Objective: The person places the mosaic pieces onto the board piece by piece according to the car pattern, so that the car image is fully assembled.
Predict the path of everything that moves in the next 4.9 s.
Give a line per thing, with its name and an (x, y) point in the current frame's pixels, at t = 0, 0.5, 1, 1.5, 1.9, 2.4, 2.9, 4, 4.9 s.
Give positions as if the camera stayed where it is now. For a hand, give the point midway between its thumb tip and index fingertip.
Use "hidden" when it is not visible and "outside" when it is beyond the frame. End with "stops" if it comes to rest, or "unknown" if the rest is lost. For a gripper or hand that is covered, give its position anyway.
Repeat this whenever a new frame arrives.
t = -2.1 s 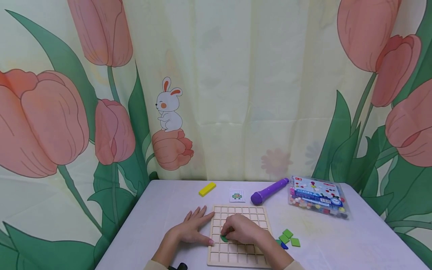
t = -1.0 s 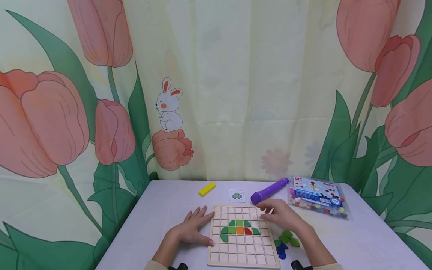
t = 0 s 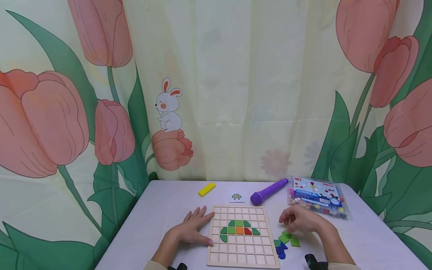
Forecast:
light green square tile: (288, 234) (287, 233) (287, 232) (279, 225) (277, 224) (273, 214) (265, 208) (242, 218) (234, 234)
right hand: (287, 229) (291, 233) (292, 234) (285, 228) (282, 225) (276, 215) (269, 208) (245, 221) (235, 238)

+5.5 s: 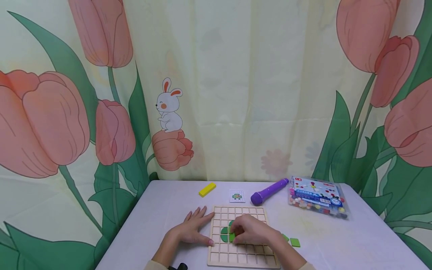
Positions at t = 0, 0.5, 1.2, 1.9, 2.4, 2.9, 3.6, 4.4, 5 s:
light green square tile: (295, 242) (295, 242) (295, 242) (295, 242) (295, 242) (295, 242) (294, 242) (291, 236) (287, 229)
right hand: (233, 240) (233, 241) (235, 237) (251, 220) (264, 217) (281, 226) (294, 240) (293, 238) (289, 229)

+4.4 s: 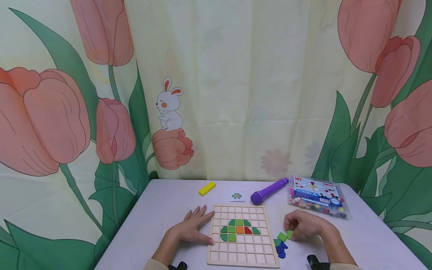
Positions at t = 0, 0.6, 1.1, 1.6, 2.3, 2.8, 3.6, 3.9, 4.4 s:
light green square tile: (290, 235) (287, 228) (275, 214) (268, 211) (255, 211) (247, 218) (241, 235) stops
right hand: (292, 237) (288, 229) (276, 212) (270, 211) (258, 213) (250, 221) (243, 238) stops

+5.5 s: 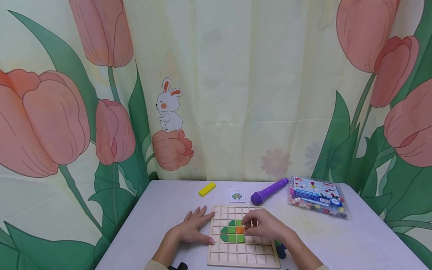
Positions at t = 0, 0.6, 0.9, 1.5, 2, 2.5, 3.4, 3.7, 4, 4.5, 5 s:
light green square tile: (282, 237) (282, 237) (282, 237) (282, 237) (282, 236) (279, 232) (273, 226) (269, 223) (266, 220) (255, 225) (252, 231)
right hand: (245, 231) (263, 218) (270, 219) (283, 233) (285, 238) (283, 235) (275, 224) (272, 221) (268, 219) (258, 224) (253, 231)

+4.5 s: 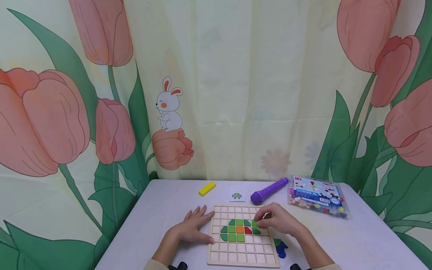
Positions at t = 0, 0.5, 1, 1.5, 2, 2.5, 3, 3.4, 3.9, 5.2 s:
light green square tile: (255, 224) (251, 231) (249, 237) stops
right hand: (258, 223) (253, 230) (250, 235) (251, 237) (252, 239) (252, 241) (252, 232) (262, 226) (272, 230) (280, 240)

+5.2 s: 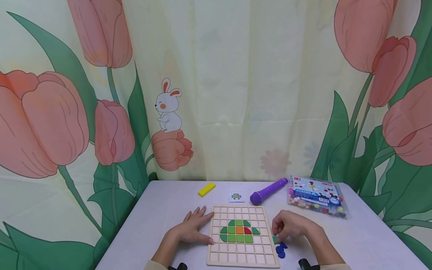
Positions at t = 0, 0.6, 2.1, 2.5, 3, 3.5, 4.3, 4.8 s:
dark green quarter-circle tile: (275, 239) (274, 237) (269, 224) (264, 221) (259, 227) (258, 237) stops
right hand: (279, 240) (278, 239) (270, 225) (266, 221) (261, 228) (261, 236) stops

